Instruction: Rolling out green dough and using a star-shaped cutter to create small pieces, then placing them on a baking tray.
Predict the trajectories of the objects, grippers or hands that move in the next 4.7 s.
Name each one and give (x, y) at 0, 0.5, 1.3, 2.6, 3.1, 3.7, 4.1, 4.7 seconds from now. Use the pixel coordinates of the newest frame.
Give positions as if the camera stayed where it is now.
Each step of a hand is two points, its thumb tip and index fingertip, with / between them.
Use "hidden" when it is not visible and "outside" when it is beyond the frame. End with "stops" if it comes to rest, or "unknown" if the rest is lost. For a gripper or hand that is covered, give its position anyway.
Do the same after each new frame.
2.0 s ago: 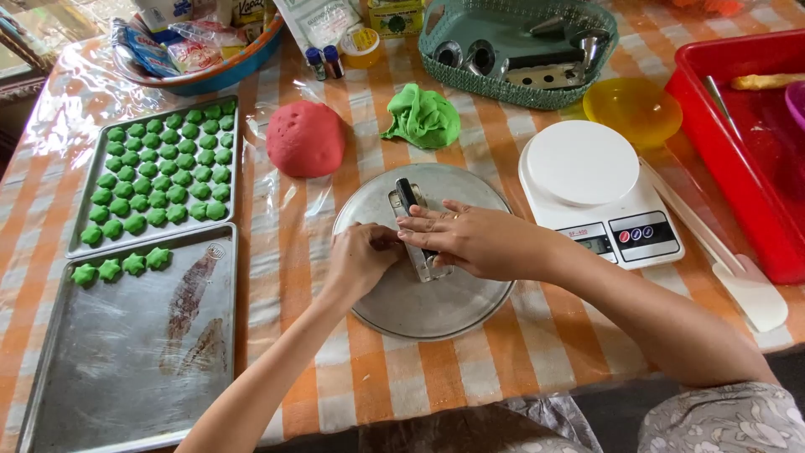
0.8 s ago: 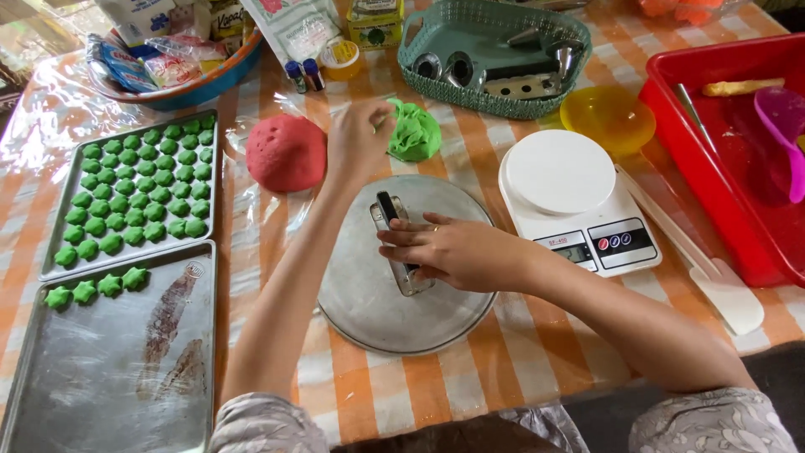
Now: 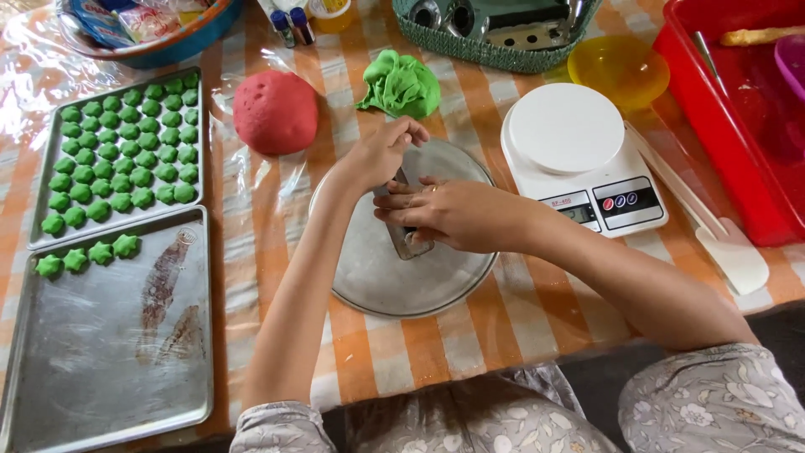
metal star cutter with black handle: (402, 216) (397, 212) (397, 212) (409, 2) outside outside stops
small green dough scrap: hidden hidden hidden (400, 184) (400, 184) (401, 183) (392, 159) hidden
left hand: (402, 137)/(422, 144) (336, 172)/(345, 155) (359, 190)/(352, 160) (352, 186)/(347, 156) (354, 187)/(352, 159) (354, 195)/(351, 158) (355, 189)/(351, 159) (343, 183)/(357, 156)
right hand: (411, 242)/(376, 221) (381, 197)/(369, 163) (379, 184)/(375, 163) (422, 23)/outside (555, 6)/outside (408, 182)/(411, 180) (399, 159)/(404, 156) (457, 39)/(427, 51)

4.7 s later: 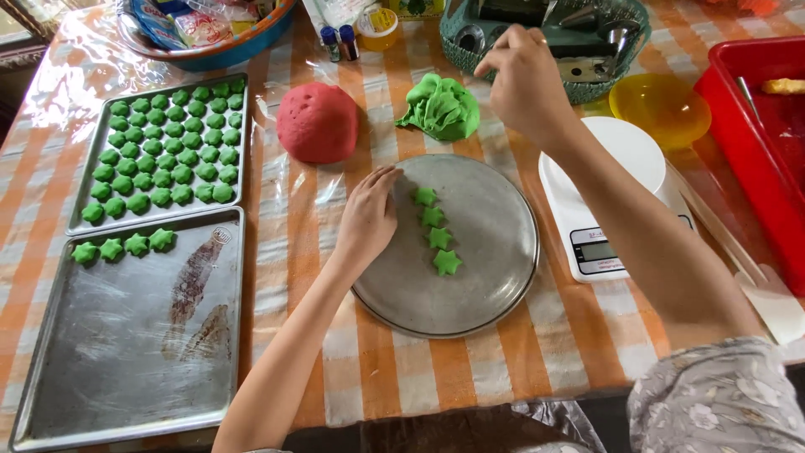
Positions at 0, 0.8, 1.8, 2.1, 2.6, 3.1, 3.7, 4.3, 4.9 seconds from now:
green dough star: (425, 196) (425, 196) (431, 200) (432, 193) (428, 196) (489, 193) (429, 187) (166, 240) (192, 236)
left hand: (385, 196)/(400, 170) (417, 186)/(438, 176) (425, 188)/(426, 191) (433, 195)/(432, 188) (423, 189)/(428, 180) (488, 200)/(486, 168) (423, 195)/(427, 179) (160, 243)/(153, 238) (188, 227)/(184, 225)
right hand: (511, 66)/(479, 76) (499, 237)/(483, 243) (502, 238)/(481, 242) (502, 240)/(481, 242) (497, 242)/(478, 244) (490, 212)/(496, 188) (495, 208)/(488, 198) (482, 227)/(470, 228) (484, 230)/(471, 230)

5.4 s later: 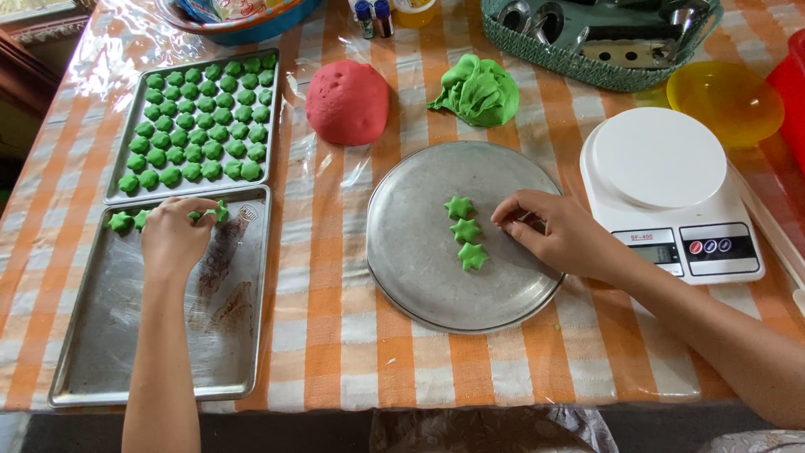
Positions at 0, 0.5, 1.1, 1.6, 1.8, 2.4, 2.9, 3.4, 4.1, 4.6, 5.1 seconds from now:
green dough star: (459, 206) (459, 206) (462, 207) (464, 208) (464, 208) (453, 204) (280, 193) (233, 214) (238, 211) stops
left hand: (210, 215)/(218, 210) (214, 186)/(226, 173) (450, 208)/(479, 215) (453, 193)/(482, 206) (453, 207)/(475, 209) (448, 202)/(456, 205) (281, 182)/(287, 186) (232, 198)/(237, 200) (220, 211)/(238, 204) (216, 180)/(221, 164) (442, 239)/(485, 234)

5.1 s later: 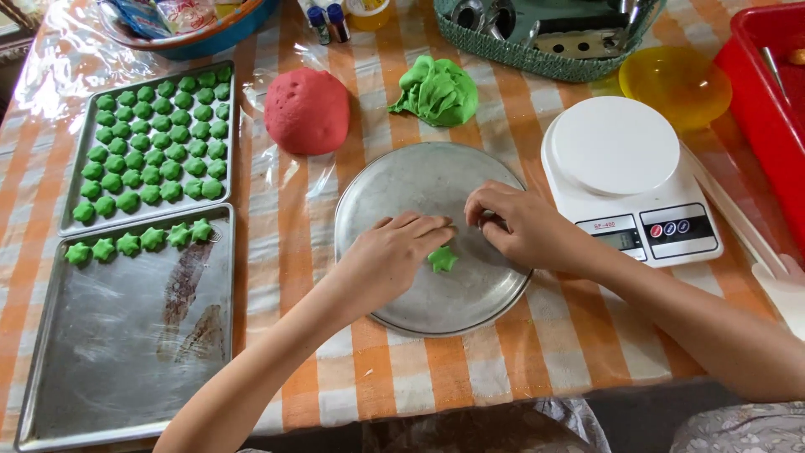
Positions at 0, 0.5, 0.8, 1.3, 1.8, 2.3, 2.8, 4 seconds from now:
green dough star: (435, 238) (438, 243) (429, 239) (231, 205) (213, 227) stops
left hand: (408, 242)/(451, 233) (416, 232)/(438, 235) (418, 236)/(427, 236) (227, 212)/(237, 202) (207, 221)/(223, 217) (206, 215)/(218, 206) (216, 217)/(222, 214) (214, 221)/(212, 224)

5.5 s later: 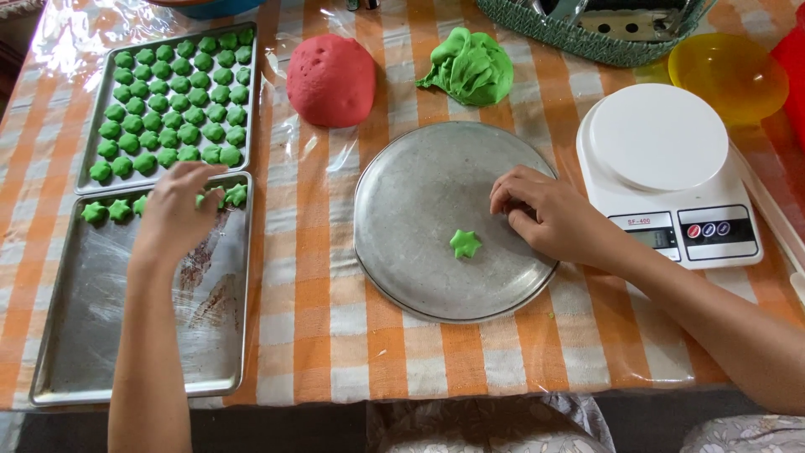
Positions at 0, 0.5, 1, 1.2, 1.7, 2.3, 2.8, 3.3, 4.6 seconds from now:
green dough star: (464, 243) (464, 243) (464, 243) (470, 249) (467, 245) (467, 251) (460, 243) (483, 206) (90, 238)
left hand: (218, 197)/(224, 167) (296, 205)/(306, 202) (466, 249)/(479, 240) (458, 242)/(472, 241) (466, 251)/(476, 233) (464, 248)/(464, 245) (460, 249)/(471, 238) (484, 211)/(485, 201) (88, 231)/(84, 235)
right hand: (513, 215)/(500, 220) (512, 213)/(500, 217) (510, 214)/(499, 216) (511, 212)/(498, 217) (509, 214)/(499, 218) (512, 214)/(498, 219) (512, 215)/(496, 217) (483, 223)/(480, 212) (493, 229)/(474, 223)

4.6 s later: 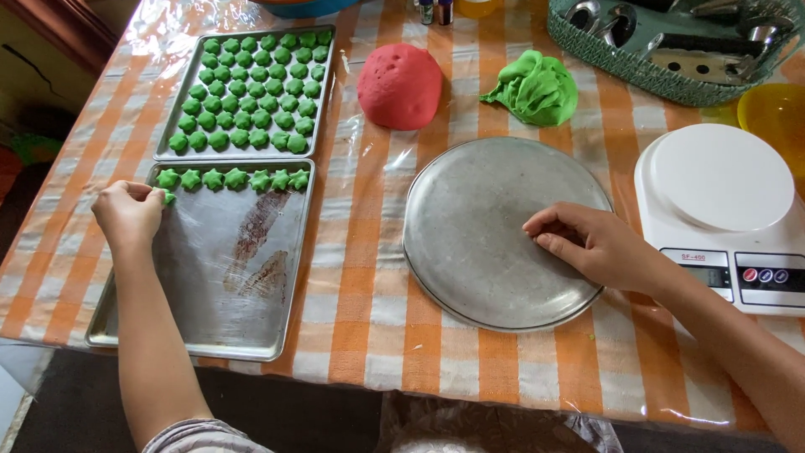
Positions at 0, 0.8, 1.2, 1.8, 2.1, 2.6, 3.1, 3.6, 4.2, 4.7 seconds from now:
round metal plate: (507, 233) (507, 233) (507, 233) (507, 233) (507, 233) (517, 234) (529, 221) (517, 233) (527, 230) (528, 234)
left hand: (159, 193)/(155, 196) (143, 189)/(149, 185) (432, 170)/(439, 164) (557, 187)/(561, 152) (556, 188)/(559, 153) (516, 131)/(535, 114) (519, 131)/(537, 116) (536, 184)/(541, 153) (495, 136)/(518, 129) (497, 151)/(511, 143)
right hand: (545, 241)/(525, 233) (547, 241)/(528, 234) (540, 255)/(523, 250) outside/(800, 74) (776, 107)/(772, 128) (638, 196)/(584, 197) (522, 254)/(506, 208) (804, 90)/(793, 89) (689, 127)/(675, 146) (518, 271)/(487, 245)

